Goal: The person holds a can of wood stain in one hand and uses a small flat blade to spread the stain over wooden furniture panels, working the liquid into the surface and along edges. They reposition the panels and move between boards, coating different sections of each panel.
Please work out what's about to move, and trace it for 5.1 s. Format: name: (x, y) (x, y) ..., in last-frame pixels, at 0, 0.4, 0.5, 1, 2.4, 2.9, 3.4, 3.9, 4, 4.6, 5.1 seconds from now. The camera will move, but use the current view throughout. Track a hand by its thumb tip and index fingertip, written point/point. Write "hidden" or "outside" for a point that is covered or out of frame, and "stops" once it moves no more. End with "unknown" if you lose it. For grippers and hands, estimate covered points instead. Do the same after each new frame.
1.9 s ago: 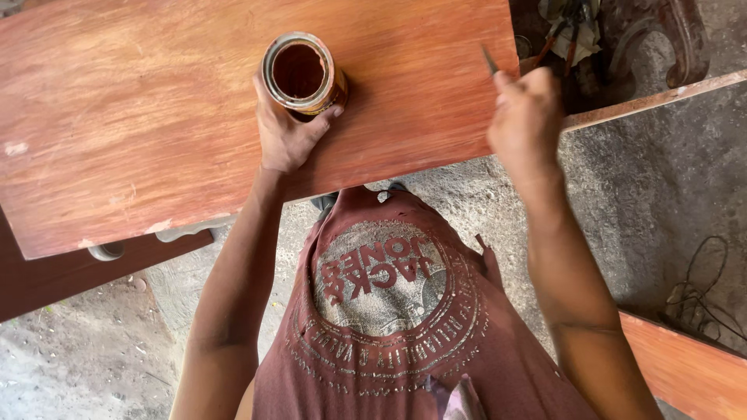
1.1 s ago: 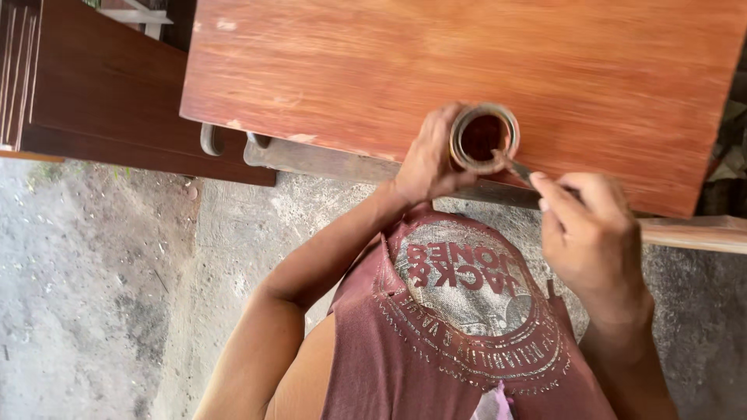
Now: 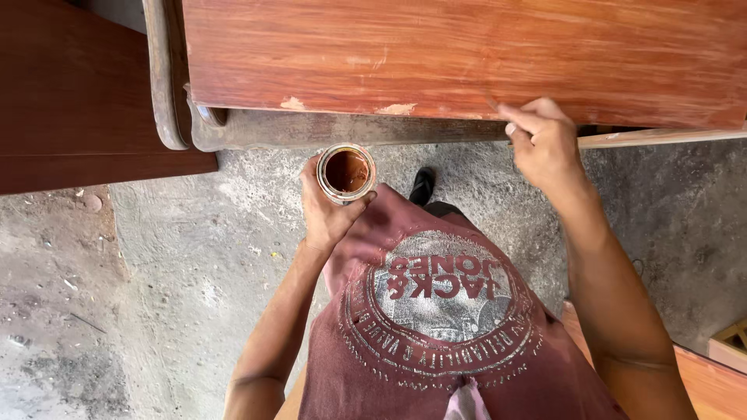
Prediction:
small open yellow-labelled can of wood stain: (347, 173) (340, 150) (336, 141) (295, 105) stops
small flat metal blade: (497, 107) (443, 157) (413, 155) (308, 112) hidden hidden hidden hidden hidden hidden hidden
reddish wooden panel with pale filler patches: (467, 52) (467, 52) (467, 52) (467, 52) (446, 38) outside outside (715, 351) (727, 363) (663, 397) (667, 413)
left hand: (371, 195)/(324, 156) (357, 163)/(317, 134) (349, 152)/(305, 122) (317, 135)/(284, 121) outside/(170, 17) unknown
right hand: (520, 121)/(513, 107) (447, 160)/(443, 152) (403, 151)/(399, 143) (282, 106)/(277, 92) (556, 126)/(542, 125) (580, 215)/(567, 196) (628, 314)/(623, 274) (640, 361)/(647, 324) (647, 365)/(656, 328) (660, 379)/(678, 356) (682, 396)/(661, 367)

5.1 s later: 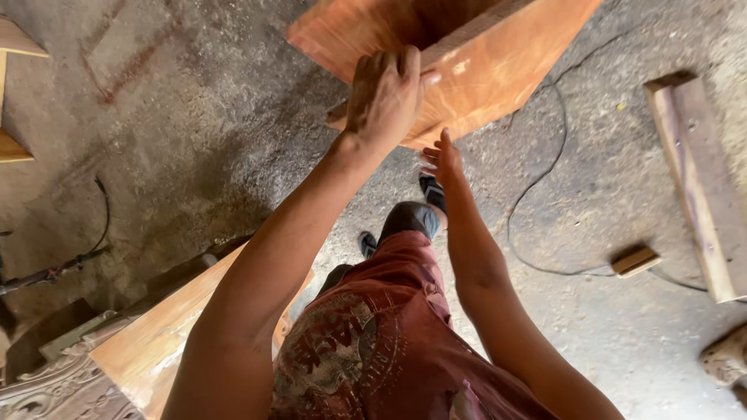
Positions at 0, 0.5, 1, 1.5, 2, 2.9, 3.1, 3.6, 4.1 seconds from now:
reddish wooden panel with pale filler patches: (502, 64) (457, 17) stops
left hand: (443, 81)/(409, 53) (385, 126)/(347, 79) (162, 367)/(141, 314) outside outside outside outside outside outside
right hand: (445, 112)/(424, 129) (430, 114)/(433, 109) (210, 186)/(200, 195) outside outside outside outside outside outside

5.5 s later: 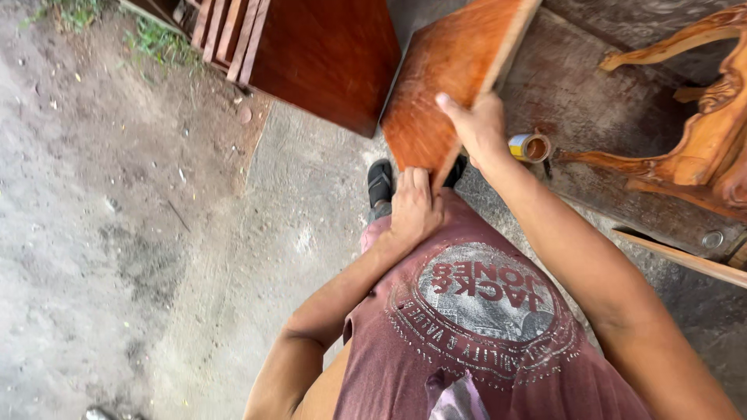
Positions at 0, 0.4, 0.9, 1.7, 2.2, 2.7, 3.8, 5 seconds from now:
small open yellow-labelled can of wood stain: (530, 147) (530, 147) (530, 147) (530, 147) (530, 147) (530, 147) hidden (499, 232)
glossy orange-brown wooden panel: (449, 82) (463, 120) (562, 199) (682, 170) (701, 152) (689, 109) (715, 120) (715, 120)
left hand: (437, 191)/(427, 168) (393, 167)/(402, 180) (410, 210)/(426, 199) (595, 221)/(595, 203) (654, 204)/(654, 201) (667, 191)/(656, 194) (554, 160)/(538, 128) (525, 251)/(500, 225)
right hand: (436, 88)/(457, 82) (488, 127)/(494, 130) (740, 344)/outside outside outside unknown

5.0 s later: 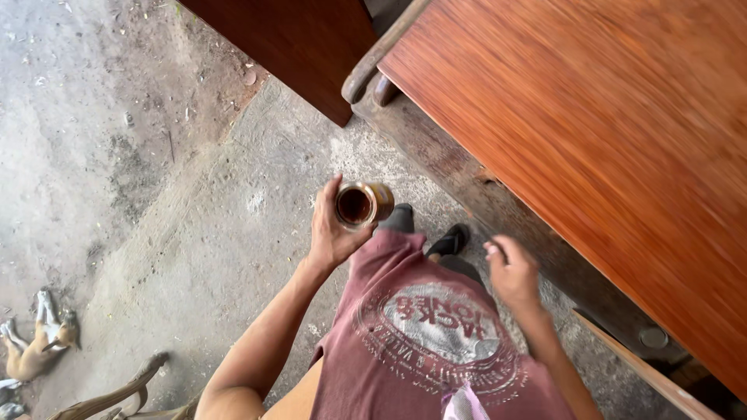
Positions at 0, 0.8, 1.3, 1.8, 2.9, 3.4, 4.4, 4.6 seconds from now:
small open yellow-labelled can of wood stain: (364, 204) (319, 84) (313, 57) (311, 47) (492, 107) (462, 92) (469, 103) (473, 104)
small flat metal blade: hidden (424, 81) (428, 82) (429, 77) (503, 85) (530, 87) outside outside
left hand: (371, 223)/(335, 174) (344, 119)/(289, 53) (338, 94)/(283, 24) (336, 84)/(279, 11) (477, 153)/(488, 64) (459, 140)/(451, 53) (461, 154)/(460, 59) (461, 155)/(463, 60)
right hand: (492, 244)/(492, 235) (454, 112)/(441, 87) (454, 112)/(442, 86) (447, 116)/(435, 91) (522, 108)/(535, 85) (568, 102)/(562, 96) (546, 26)/(539, 4) (548, 26)/(544, 6)

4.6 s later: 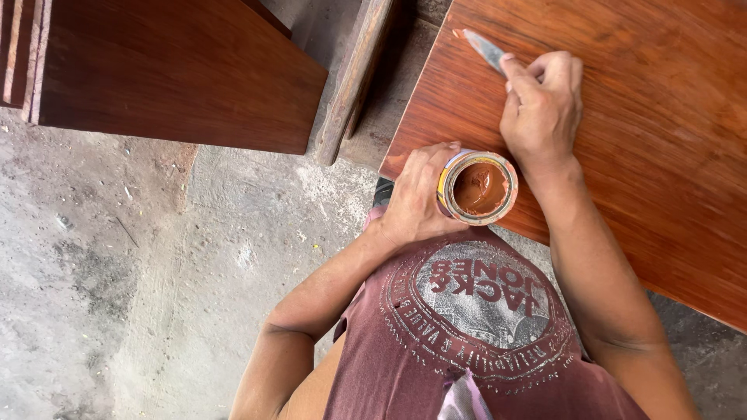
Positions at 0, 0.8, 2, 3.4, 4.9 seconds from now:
small open yellow-labelled can of wood stain: (477, 187) (480, 187) (475, 182) (459, 172) (422, 132)
small flat metal blade: (488, 51) (469, 65) (451, 52) hidden (655, 211)
left hand: (471, 218)/(454, 146) (469, 219)/(457, 146) (467, 212)/(452, 141) (462, 200)/(437, 135) (457, 161)/(411, 113)
right hand: (512, 80)/(504, 63) (503, 82)/(494, 65) (485, 68)/(475, 52) (511, 15)/outside (665, 233)/(665, 220)

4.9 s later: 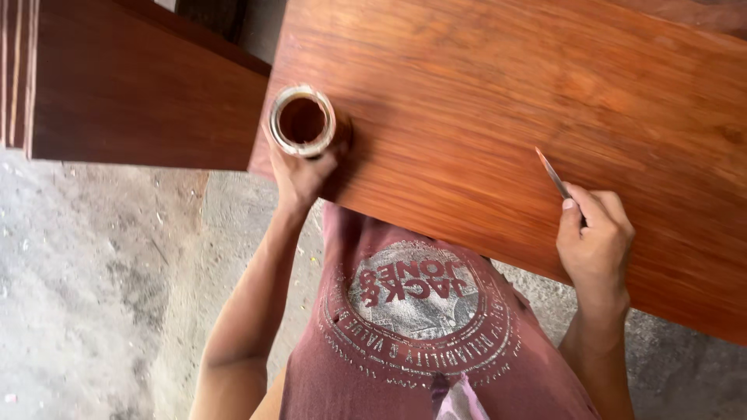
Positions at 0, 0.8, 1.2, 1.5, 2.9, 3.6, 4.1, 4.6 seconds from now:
small open yellow-labelled can of wood stain: (305, 121) (321, 96) (324, 98) (326, 99) (454, 154) (477, 181) (436, 121) (440, 118)
small flat metal blade: (556, 177) (413, 51) (417, 79) (439, 47) (540, 200) (539, 203) (604, 170) (603, 136)
left hand: (345, 145)/(293, 105) (360, 119)/(297, 86) (364, 117)/(301, 84) (364, 119)/(302, 85) (450, 181)/(443, 122) (463, 209)/(484, 151) (463, 158)/(417, 94) (463, 154)/(420, 94)
right hand: (570, 199)/(567, 185) (439, 71)/(427, 57) (453, 75)/(441, 63) (463, 59)/(459, 51) (595, 232)/(579, 212) (566, 225)/(565, 212) (617, 200)/(616, 186) (612, 164)/(606, 146)

